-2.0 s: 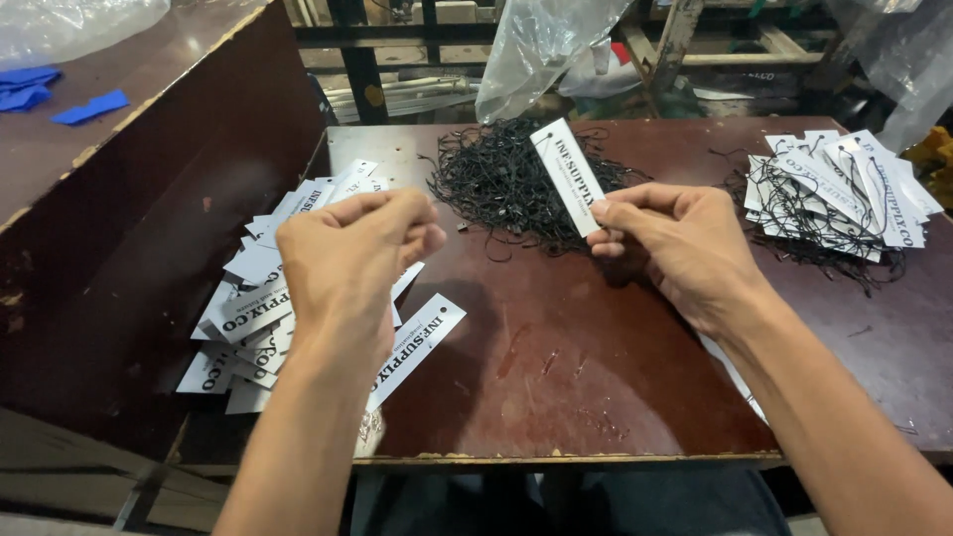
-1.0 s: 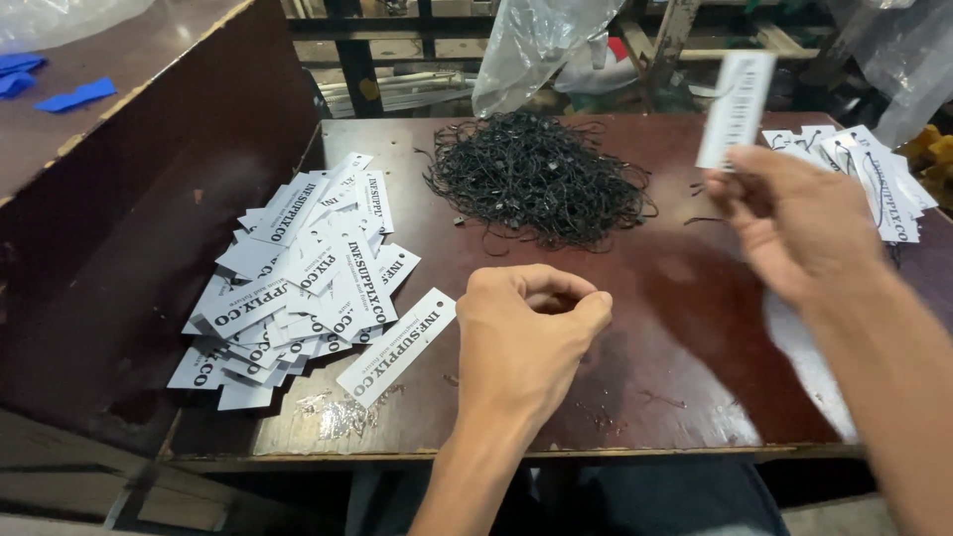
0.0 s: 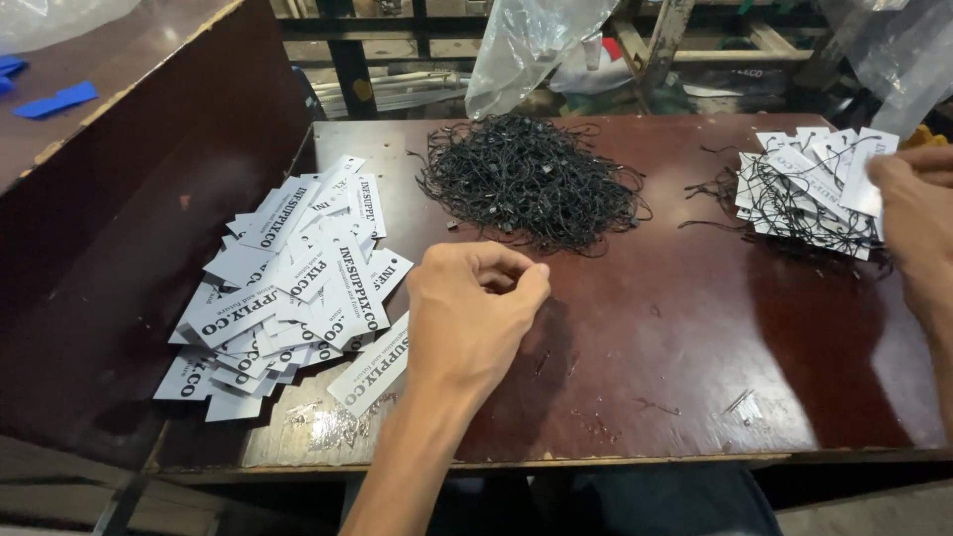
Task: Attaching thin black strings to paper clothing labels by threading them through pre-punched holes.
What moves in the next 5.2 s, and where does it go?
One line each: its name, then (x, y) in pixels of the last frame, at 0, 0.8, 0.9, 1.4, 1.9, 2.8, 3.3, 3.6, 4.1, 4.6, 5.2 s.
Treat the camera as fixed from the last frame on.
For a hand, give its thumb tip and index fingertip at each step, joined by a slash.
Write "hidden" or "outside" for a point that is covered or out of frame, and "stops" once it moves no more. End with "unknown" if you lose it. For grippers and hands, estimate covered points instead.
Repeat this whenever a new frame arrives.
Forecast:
white printed clothing label: (381, 362) (381, 362) (381, 362) (381, 362) (381, 362) (381, 362) (381, 362) (381, 362) (381, 362) (409, 339) (434, 318)
thin black string: hidden hidden (536, 182) (552, 168) (587, 150) (536, 215) (535, 208) (537, 206) (551, 240) (561, 276) (555, 279)
left hand: (540, 267)/(548, 290) (517, 249)/(529, 252) (519, 249)/(531, 252) (515, 248)/(527, 255) (522, 197)/(546, 224) (505, 172)/(502, 155) (470, 138)/(468, 128) (469, 135)/(467, 138) (550, 254)/(557, 215) (490, 307)/(475, 275) (433, 326)/(436, 300)
right hand: (873, 161)/(876, 167) (530, 168)/(536, 166) (532, 176)/(534, 170) (549, 153)/(546, 152) (577, 108)/(573, 107) (572, 260)/(562, 263) (602, 264)/(592, 268) (610, 265)/(599, 269) (556, 238)/(550, 252) (564, 234)/(558, 245) (549, 247)/(545, 255)

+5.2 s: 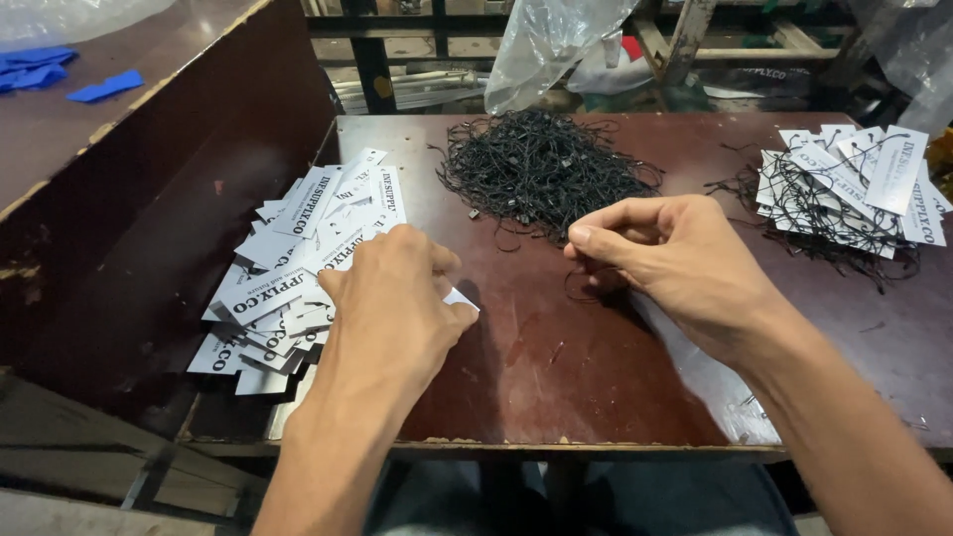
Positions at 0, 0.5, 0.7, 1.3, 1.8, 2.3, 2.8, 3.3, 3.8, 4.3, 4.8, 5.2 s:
white printed clothing label: hidden hidden hidden hidden (366, 247) (406, 240) (493, 265) (496, 271) (508, 279) (537, 271) (520, 226) (545, 225)
white printed clothing label: (457, 301) (472, 275) (475, 269) (409, 276) stops
thin black string: (575, 268) (542, 268) (529, 269) (522, 273) (526, 266) (521, 258) (544, 247) (542, 260) (540, 240) (531, 241) (480, 209) (489, 199)
left hand: (453, 314)/(456, 288) (467, 273)/(470, 268) (445, 267)/(461, 282) (422, 262)/(378, 222) (359, 276)/(364, 210) (415, 240)/(409, 200) (508, 252)/(508, 219) (508, 261)/(511, 232) (531, 228)/(523, 203) (534, 212)/(530, 223) (473, 190)/(481, 191) (464, 195)/(463, 192)
right hand: (570, 236)/(565, 245) (535, 247)/(532, 261) (522, 250)/(520, 265) (519, 253)/(515, 270) (520, 255)/(518, 253) (516, 250)/(516, 235) (536, 232)/(529, 207) (540, 247)/(530, 201) (539, 224)/(537, 187) (533, 218)/(539, 181) (554, 260)/(548, 257) (583, 258)/(576, 252)

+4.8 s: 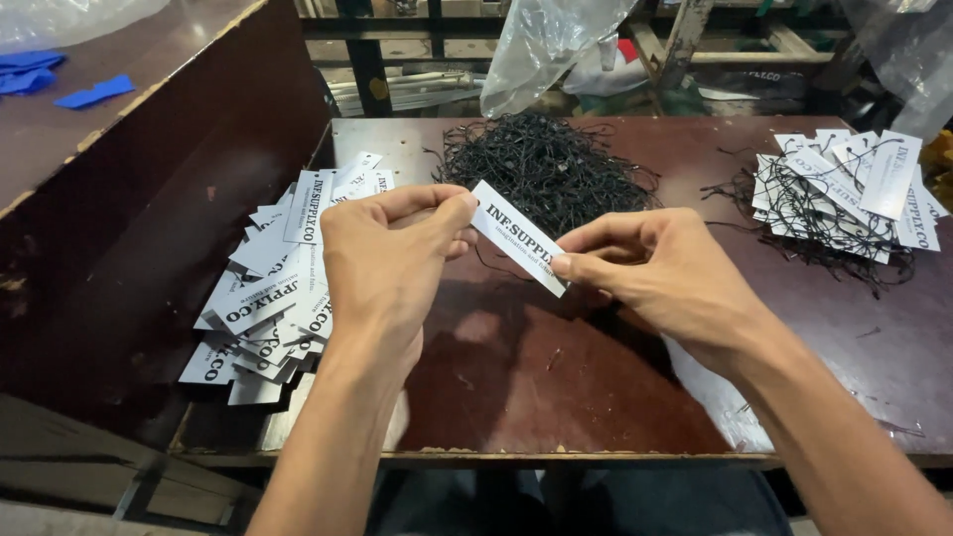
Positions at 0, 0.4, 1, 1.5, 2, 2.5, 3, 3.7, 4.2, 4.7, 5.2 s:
white printed clothing label: (520, 238) (544, 236) (573, 210) (597, 182) (652, 147) (904, 144) (885, 164) stops
thin black string: (478, 216) (487, 206) (462, 186) (587, 160) (640, 156) (892, 133) (881, 157) hidden hidden hidden hidden
thin black string: hidden hidden hidden hidden hidden hidden hidden (574, 212) (600, 208) (564, 219) (552, 227)
left hand: (471, 198)/(479, 198) (462, 202)/(461, 199) (409, 206)/(397, 202) (517, 290)/(537, 291) (638, 326)/(643, 326) (631, 325)/(634, 332) (555, 291)/(566, 292) (482, 244)/(498, 238) (520, 226)/(531, 225) (558, 195)/(570, 214) (552, 221)/(544, 208)
right hand: (553, 268)/(546, 264) (581, 265)/(574, 259) (613, 243)/(604, 233) (608, 211)/(605, 207) (667, 189)/(657, 185) (894, 182)/(911, 180) (864, 232)/(892, 192) (578, 215)/(584, 204) (600, 196)/(594, 185) (541, 223)/(543, 207) (536, 246)/(540, 229)

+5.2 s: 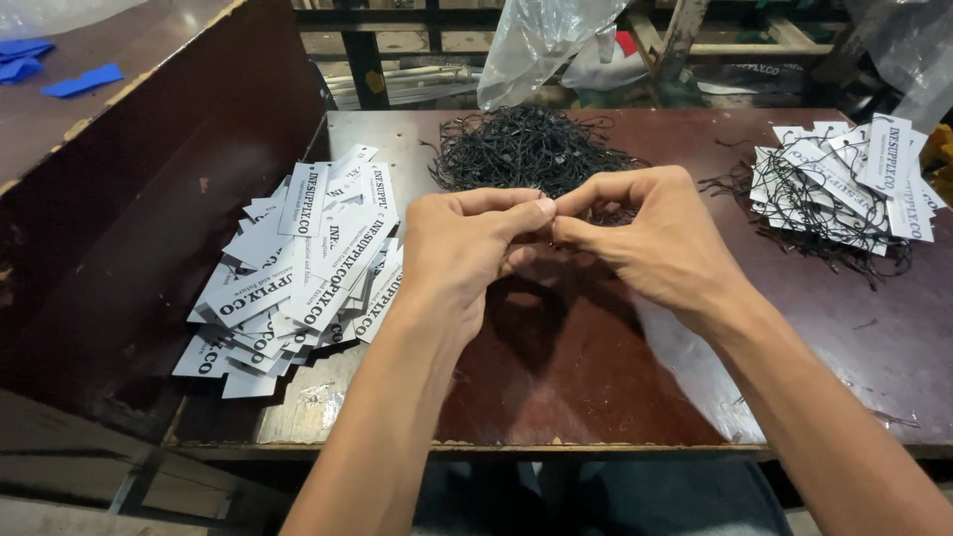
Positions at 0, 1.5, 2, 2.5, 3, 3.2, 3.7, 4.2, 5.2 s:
white printed clothing label: (304, 199) (304, 199) (304, 199) (304, 199) (316, 179) (321, 171) (333, 153) (503, 231) (528, 256)
thin black string: (549, 217) (506, 198) (530, 217) (607, 175) (598, 186) (577, 210) (546, 220) (540, 230) (535, 212)
left hand: (549, 212)/(541, 199) (488, 139)/(496, 144) (515, 235)/(531, 236) (496, 259)/(507, 269) (335, 167)/(305, 175) (310, 188)/(273, 138) (323, 170)/(316, 141) (525, 231)/(502, 203) (541, 246)/(539, 225)
right hand: (533, 237)/(537, 219) (522, 225)/(496, 269) (559, 171)/(544, 180) (632, 131)/(619, 137) (605, 143)/(598, 148) (570, 172)/(562, 185) (539, 207)/(542, 205) (537, 227)/(526, 236) (532, 211)/(530, 221)

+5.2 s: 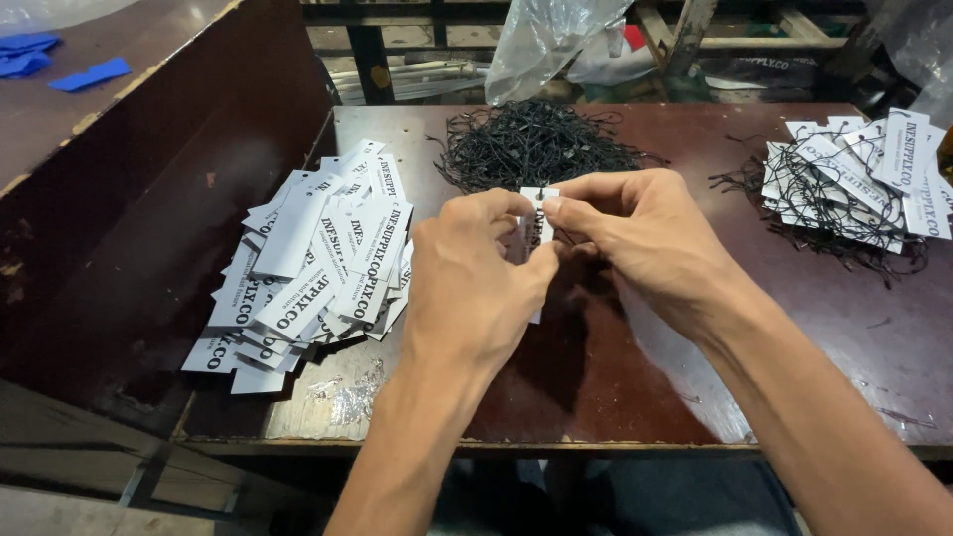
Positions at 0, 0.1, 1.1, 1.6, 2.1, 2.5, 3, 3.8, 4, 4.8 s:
white printed clothing label: (538, 253) (539, 257) (516, 235) (501, 239) (528, 206) (539, 190) (572, 152) (881, 143) (881, 153) (871, 159)
thin black string: (543, 208) (545, 213) (479, 203) (468, 201) (498, 177) (549, 187) (579, 148) (893, 135) (889, 147) hidden
left hand: (550, 242)/(548, 221) (550, 229)/(540, 225) (482, 192)/(484, 194) (461, 182)/(468, 191) (484, 191)/(483, 186) (550, 232)/(553, 235) (566, 301)/(583, 318) (587, 300)/(593, 304) (577, 291)/(586, 300) (514, 253)/(523, 250)
right hand: (541, 207)/(539, 218) (542, 206)/(535, 219) (552, 238)/(534, 234) (540, 267)/(531, 285) (556, 242)/(548, 253) (560, 218)/(553, 225) (585, 184)/(583, 183) (860, 168)/(868, 179) (868, 174)/(874, 186) (572, 189)/(572, 179)

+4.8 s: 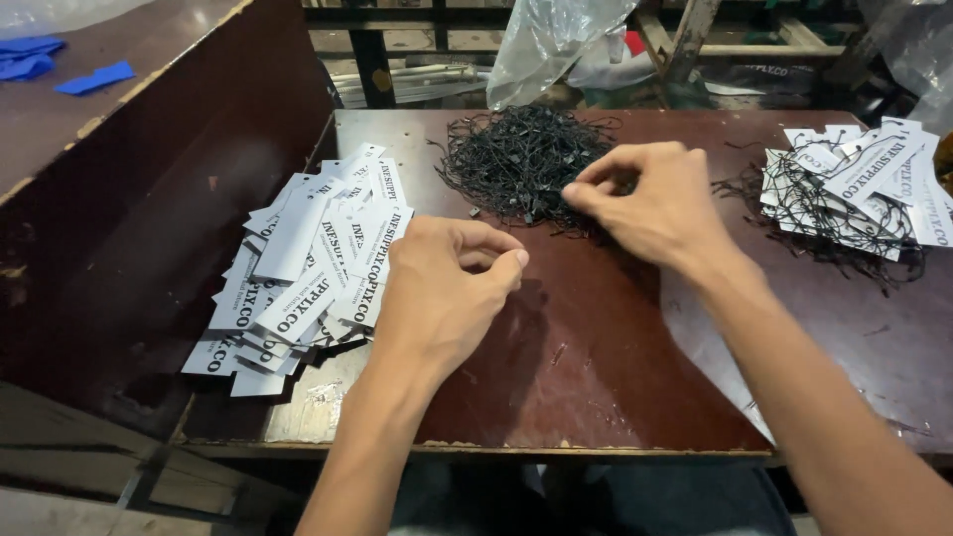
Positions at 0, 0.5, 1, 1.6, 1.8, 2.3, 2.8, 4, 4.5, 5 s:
thin black string: hidden hidden (575, 172) (593, 168) (560, 233) (552, 244) (572, 258) (524, 252) (544, 227) (599, 193)
left hand: (517, 257)/(527, 254) (539, 241)/(554, 239) (549, 256)/(566, 250) (533, 185)/(570, 225) (546, 181)/(572, 222) (540, 227)/(532, 222) (585, 287)/(575, 275) (510, 198)/(500, 173) (538, 260)/(546, 251) (460, 236)/(460, 221)
right hand: (574, 194)/(575, 184) (587, 189)/(591, 173) (584, 176)/(576, 160) (593, 141)/(587, 140) (570, 242)/(556, 233) (558, 264)/(538, 254) (585, 229)/(575, 231) (558, 243)/(540, 255) (564, 168)/(549, 171) (596, 145)/(574, 151)

